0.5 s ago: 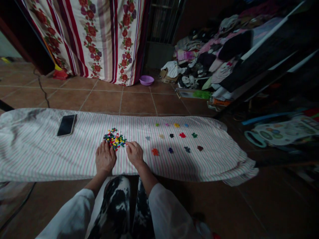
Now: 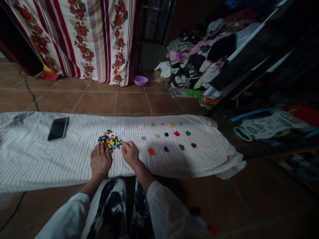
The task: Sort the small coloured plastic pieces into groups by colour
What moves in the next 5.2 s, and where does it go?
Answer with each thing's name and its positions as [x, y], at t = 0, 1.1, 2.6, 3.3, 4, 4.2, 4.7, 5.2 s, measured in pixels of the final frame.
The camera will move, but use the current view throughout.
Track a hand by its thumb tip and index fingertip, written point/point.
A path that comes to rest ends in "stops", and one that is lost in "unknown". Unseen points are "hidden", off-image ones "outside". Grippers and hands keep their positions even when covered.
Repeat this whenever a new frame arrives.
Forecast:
small white plastic piece: hidden [120, 142] [126, 131] [144, 124] [143, 124] [143, 124] hidden hidden
right hand: [123, 147]/[120, 142] [121, 145]/[119, 143] [128, 133]/[125, 132] [145, 125]/[143, 124] [146, 126]/[142, 124] [146, 126]/[142, 123] [126, 133]/[124, 132] [120, 138]/[119, 138]

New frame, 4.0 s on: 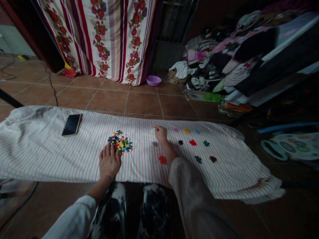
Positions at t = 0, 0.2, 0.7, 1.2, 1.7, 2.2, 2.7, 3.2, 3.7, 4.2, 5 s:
small white plastic piece: hidden hidden hidden hidden [129, 139] [139, 135] [148, 132] [156, 129] hidden hidden hidden
small white plastic piece: hidden hidden hidden hidden hidden hidden hidden hidden hidden [129, 137] [143, 130]
right hand: [157, 130]/[153, 127] [158, 130]/[153, 126] [136, 135]/[133, 134] [129, 141]/[128, 140] [130, 141]/[128, 139] unknown

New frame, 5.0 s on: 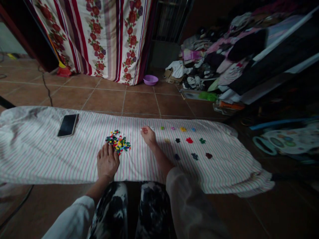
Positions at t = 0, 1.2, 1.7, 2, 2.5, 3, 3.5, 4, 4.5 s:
small white plastic piece: [141, 129] [154, 128] [154, 128] hidden hidden hidden hidden hidden hidden
right hand: [142, 131]/[141, 129] [155, 129]/[153, 127] [156, 128]/[154, 127] [151, 128]/[152, 126] [149, 132]/[149, 126] [150, 131]/[148, 126] [141, 132]/[139, 129] [121, 138]/[119, 138] [124, 137]/[121, 137]

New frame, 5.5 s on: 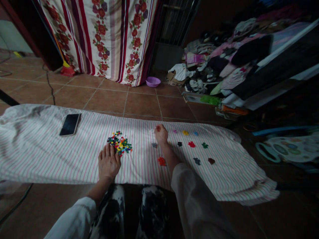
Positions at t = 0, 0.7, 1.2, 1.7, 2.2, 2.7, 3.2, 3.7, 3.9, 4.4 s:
small green plastic piece: hidden hidden hidden hidden hidden [130, 145] [132, 143] [133, 142] [135, 142] [191, 141]
right hand: [156, 129]/[155, 127] [156, 130]/[152, 128] [156, 133]/[151, 127] [140, 137]/[136, 136] [133, 146]/[128, 145] [132, 146]/[129, 144] [134, 145]/[132, 143] [134, 145]/[133, 143] [136, 143]/[135, 142] [191, 143]/[190, 141]

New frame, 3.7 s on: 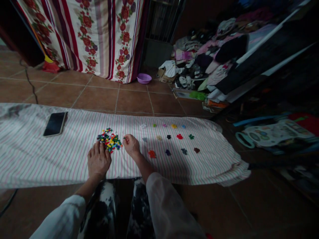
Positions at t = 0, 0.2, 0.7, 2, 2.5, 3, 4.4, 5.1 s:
small green plastic piece: [124, 138] [126, 137] [178, 133] hidden [194, 135] hidden hidden hidden
right hand: [125, 140]/[124, 139] [127, 139]/[126, 137] [178, 135]/[178, 133] unknown

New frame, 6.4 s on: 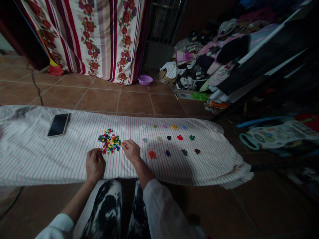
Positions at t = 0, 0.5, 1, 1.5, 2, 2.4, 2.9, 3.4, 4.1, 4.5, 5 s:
small orange plastic piece: [122, 143] [122, 143] [122, 142] [125, 143] [152, 149] [151, 152] hidden hidden hidden hidden hidden
right hand: [122, 145]/[122, 145] [123, 145]/[121, 144] [123, 145]/[121, 144] [125, 146]/[124, 143] [152, 151]/[150, 149] [152, 156]/[149, 152] [148, 156]/[145, 153] [148, 156]/[145, 153] [126, 151]/[122, 149] [118, 144]/[112, 142] [120, 144]/[113, 140]

